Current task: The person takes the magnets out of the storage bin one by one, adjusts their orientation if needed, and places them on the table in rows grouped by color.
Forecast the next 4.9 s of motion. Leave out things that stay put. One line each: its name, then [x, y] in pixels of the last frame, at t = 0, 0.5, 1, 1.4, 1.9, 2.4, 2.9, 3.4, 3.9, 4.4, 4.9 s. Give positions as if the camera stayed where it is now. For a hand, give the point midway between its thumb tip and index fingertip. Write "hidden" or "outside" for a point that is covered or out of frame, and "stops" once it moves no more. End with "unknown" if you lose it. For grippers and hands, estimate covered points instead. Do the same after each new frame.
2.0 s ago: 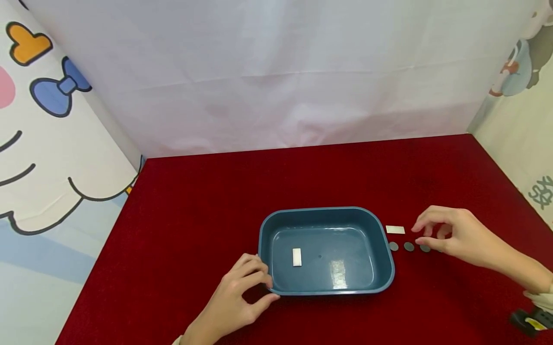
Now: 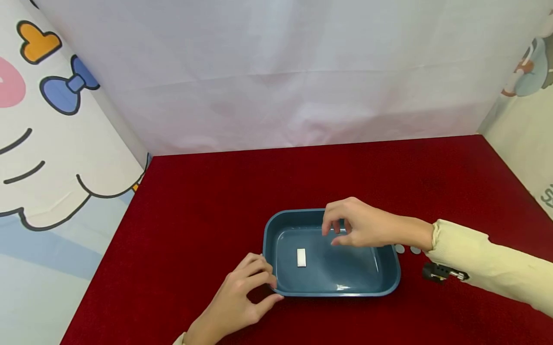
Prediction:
white rectangular magnet: [302, 258] [302, 258] [302, 257] [300, 258] [303, 251] [311, 246] [323, 240] [341, 233] [370, 226] [405, 226] [430, 227]
right hand: [322, 237] [302, 241] [296, 252] [297, 252] [296, 250] [302, 249] [319, 236] [338, 229] [365, 221] [398, 219] [423, 221]

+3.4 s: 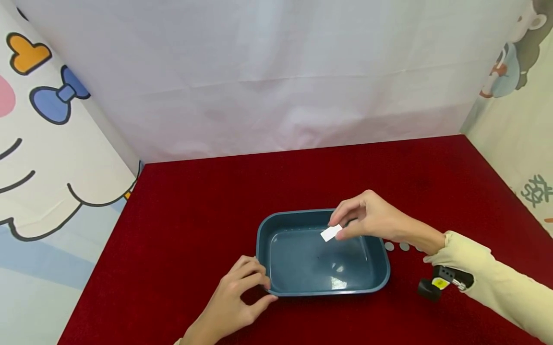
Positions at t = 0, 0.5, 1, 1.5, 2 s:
white rectangular magnet: [331, 232] [358, 225] [392, 223] [417, 224] [428, 224]
right hand: [327, 228] [353, 220] [386, 217] [410, 219] [421, 220]

